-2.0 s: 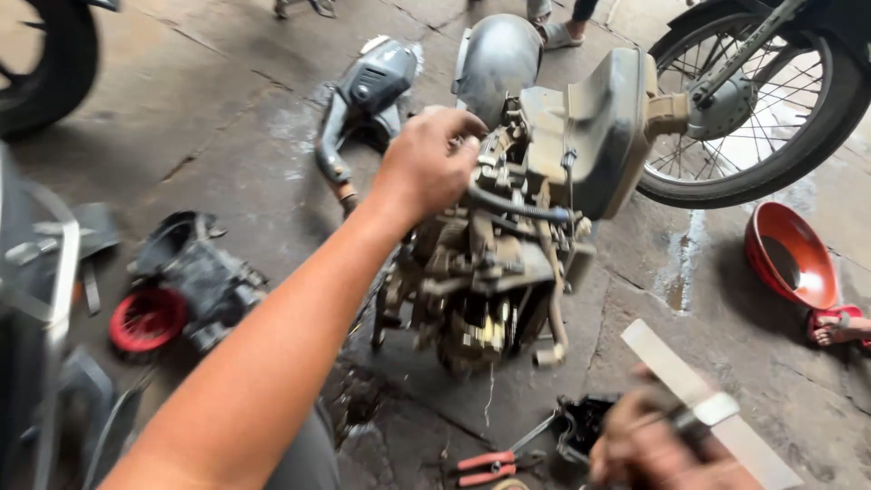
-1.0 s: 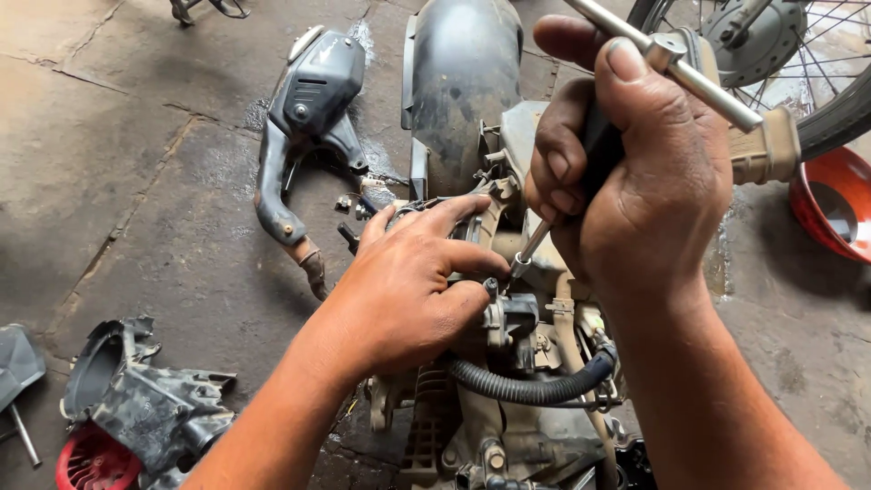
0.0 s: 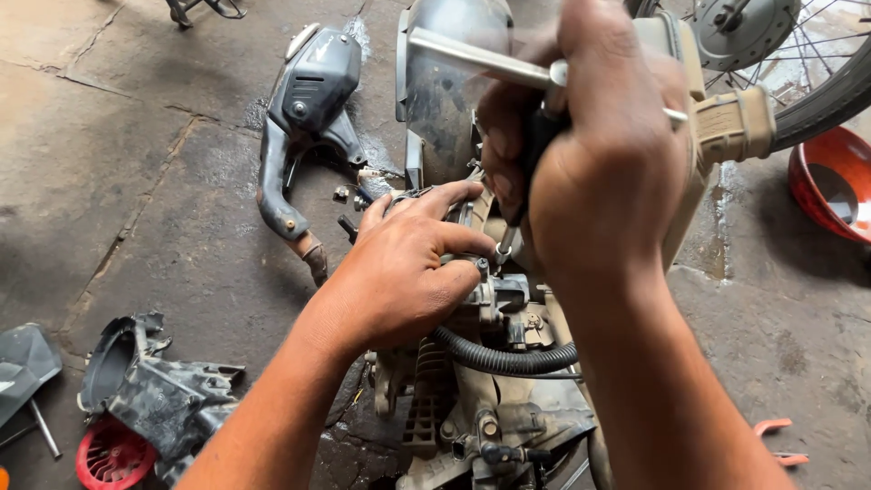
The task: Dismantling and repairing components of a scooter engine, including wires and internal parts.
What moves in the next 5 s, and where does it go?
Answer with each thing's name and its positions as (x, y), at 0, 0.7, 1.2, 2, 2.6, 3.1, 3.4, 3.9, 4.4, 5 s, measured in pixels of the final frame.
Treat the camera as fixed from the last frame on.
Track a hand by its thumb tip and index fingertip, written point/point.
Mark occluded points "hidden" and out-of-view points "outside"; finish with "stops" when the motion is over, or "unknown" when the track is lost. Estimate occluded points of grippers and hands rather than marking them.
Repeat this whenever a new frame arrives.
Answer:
black-handled socket driver: (531, 163) (603, 202) (626, 181) (665, 225) (672, 244) (533, 316) (508, 358) (556, 381) (553, 358) (541, 352)
steel sliding T-handle bar: (551, 76) (655, 123) (673, 118) (708, 149) (641, 219) (592, 316) (545, 468) outside (604, 425) (602, 359)
left hand: (468, 273)/(487, 254) (490, 266)/(514, 258) (523, 261)/(519, 281) (523, 290)/(502, 291) (525, 304)/(535, 275) (452, 326)/(461, 321) (437, 332)/(472, 330) (440, 367)/(465, 370) (439, 387)/(466, 372) (435, 377)/(461, 370)
right hand: (619, 1)/(502, 78) (670, 101)/(609, 79) (686, 95)/(626, 71) (747, 122)/(676, 83) (699, 165)/(620, 243) (549, 320)/(521, 321) (507, 363)/(491, 389) (557, 377)/(564, 394) (564, 390)/(560, 391) (577, 391)/(583, 392)

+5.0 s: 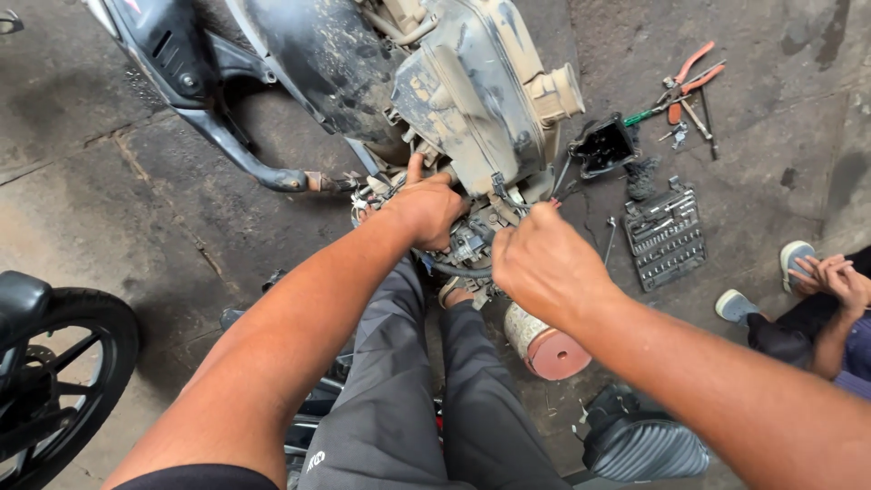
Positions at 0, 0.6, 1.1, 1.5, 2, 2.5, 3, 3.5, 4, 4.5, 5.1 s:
black-handled socket driver: (491, 235) (502, 229) (495, 233) (493, 227) (506, 237) (495, 240) (478, 249) (498, 250) (584, 246) (550, 247) (547, 255)
steel sliding T-handle bar: (533, 211) (544, 213) (543, 221) (535, 240) (526, 265) (504, 264) (603, 276) (624, 241) stops
left hand: (439, 247)/(453, 221) (437, 242)/(452, 221) (436, 240)/(452, 222) (439, 243)/(459, 222) (438, 244)/(456, 223) (475, 249)/(481, 226) (472, 229)/(465, 212) (518, 204)/(497, 205) (510, 241)/(487, 205) stops
right hand: (519, 257)/(525, 246) (491, 253)/(558, 174) (513, 232)/(510, 229) (518, 254)/(507, 220) (510, 281)/(526, 229) (493, 276)/(504, 275) (589, 285)/(575, 291) (635, 248)/(633, 238) (569, 250)/(570, 229) (540, 256)/(540, 234) (538, 263)/(540, 241)

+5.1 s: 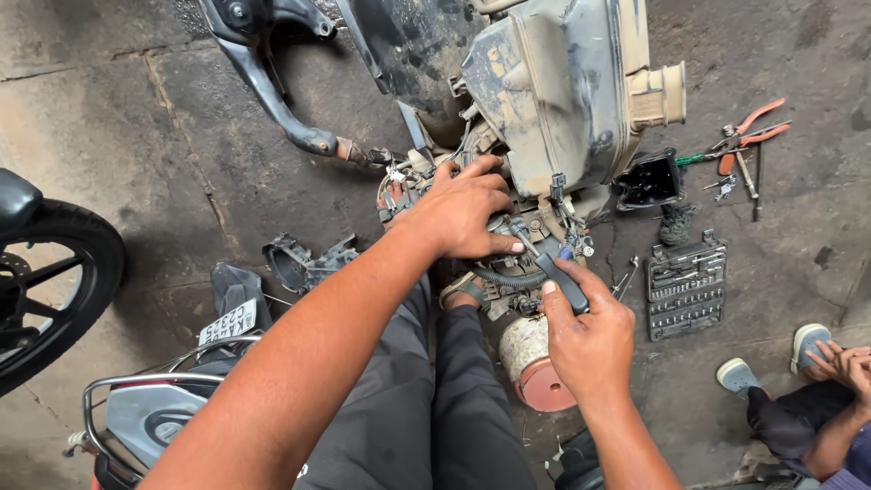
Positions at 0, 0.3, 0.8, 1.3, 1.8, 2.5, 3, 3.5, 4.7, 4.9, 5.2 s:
black-handled socket driver: (559, 279) (561, 280) (555, 282) (559, 268) (543, 257) (537, 244) (532, 225) (550, 216) (546, 224) (537, 215) hidden
left hand: (518, 256)/(505, 209) (517, 256)/(504, 208) (517, 256)/(506, 210) (516, 250)/(506, 213) (514, 261)/(509, 211) (501, 274)/(499, 212) (505, 273)/(509, 209) stops
right hand: (548, 285)/(556, 262) (548, 288)/(556, 264) (551, 295)/(543, 264) (554, 273)/(555, 250) (542, 270)/(541, 251) (546, 259)/(550, 259) (540, 241)/(557, 241) (554, 247)/(565, 244) (551, 248)/(567, 247) (561, 237)/(564, 229) (557, 259)/(563, 249)

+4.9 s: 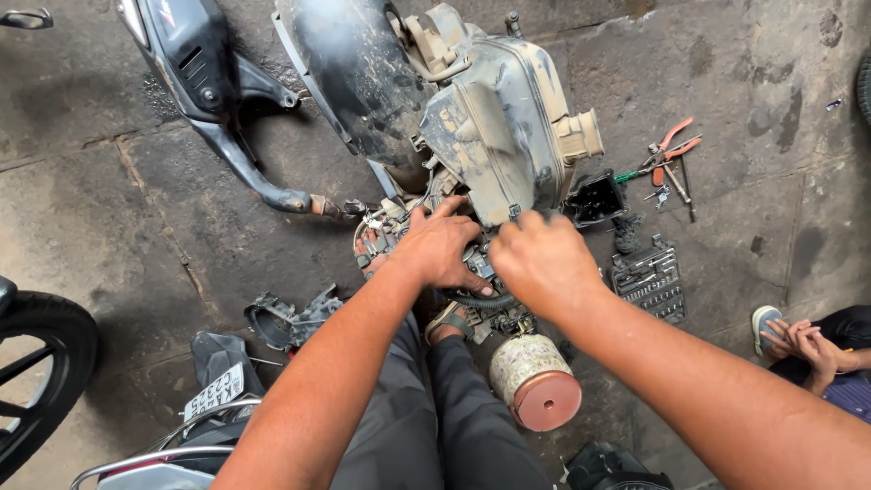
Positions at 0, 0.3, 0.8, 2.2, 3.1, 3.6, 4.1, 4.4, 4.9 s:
black-handled socket driver: (494, 242) hidden hidden hidden hidden hidden (606, 285) (588, 341) hidden
left hand: (484, 297)/(472, 242) (483, 297)/(472, 240) (484, 298)/(471, 242) (482, 298)/(474, 239) (475, 299)/(472, 241) (468, 273)/(472, 242) (482, 238)/(443, 226) (493, 221)/(424, 228) (475, 219)/(438, 213)
right hand: (518, 257)/(520, 250) (520, 276)/(524, 267) (502, 275)/(517, 262) (501, 271)/(508, 264) (490, 288)/(504, 265) (486, 267)/(489, 260) (601, 298)/(611, 291) (584, 342)/(591, 338) (641, 262)/(638, 262)

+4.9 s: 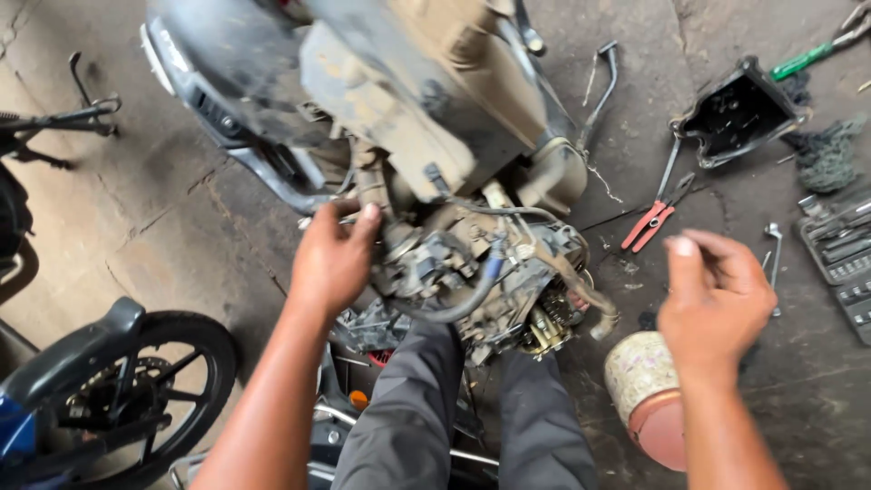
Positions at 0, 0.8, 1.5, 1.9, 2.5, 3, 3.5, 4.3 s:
dusty air filter box: (415, 88) (415, 88) (415, 88) (415, 88) (415, 88) (384, 60) (372, 54) (425, 59)
left hand: (375, 209)/(351, 202) (357, 200)/(365, 235) (374, 268)/(344, 255) (371, 273)/(364, 254) (351, 253)/(323, 218) (349, 206)/(328, 226) (353, 203)/(344, 215) (339, 191)/(338, 215)
right hand: (674, 248)/(675, 247) (371, 231)/(398, 231) (352, 218)/(337, 195) (314, 214)/(321, 169) (315, 188)/(319, 150) (306, 60)/outside (308, 66)/outside (336, 58)/outside

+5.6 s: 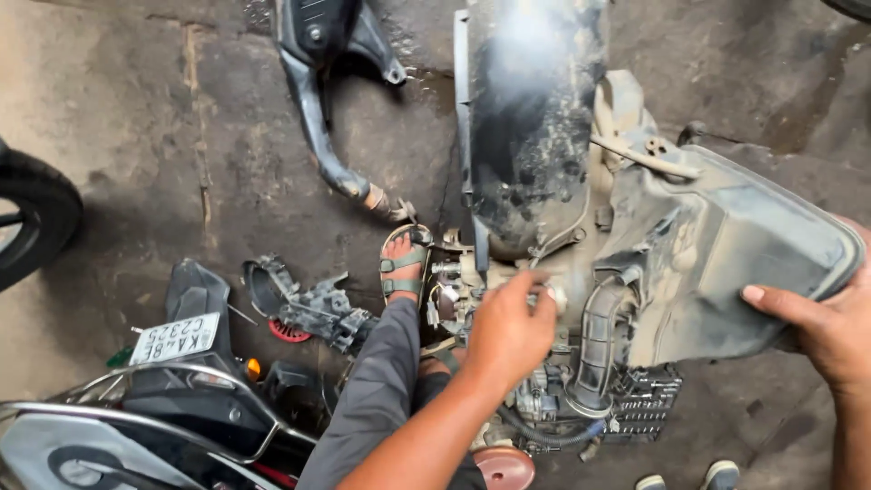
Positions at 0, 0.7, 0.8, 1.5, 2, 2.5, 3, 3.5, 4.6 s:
dusty air filter box: (728, 259) (724, 250) (738, 245) (752, 252) (711, 266) (725, 320) (794, 370) stops
dusty rubber breather hose: (636, 430) (636, 430) (636, 430) (636, 430) (636, 430) (636, 430) (650, 437) (672, 450) (655, 423)
left hand: (556, 291)/(551, 270) (605, 140)/(595, 136) (607, 139)/(599, 137) (595, 281)/(588, 264) (619, 422)/(616, 391) (616, 368)/(587, 341) (631, 369)/(604, 348) (639, 370)/(610, 348) (643, 373)/(633, 348)
right hand: (751, 288)/(795, 228) (741, 283)/(839, 207) (745, 287)/(853, 210) (762, 264)/(841, 195) (738, 258)/(809, 198) (802, 308)/(848, 296) (638, 427)/(630, 416) (652, 452)/(633, 454) (619, 423)/(626, 405)

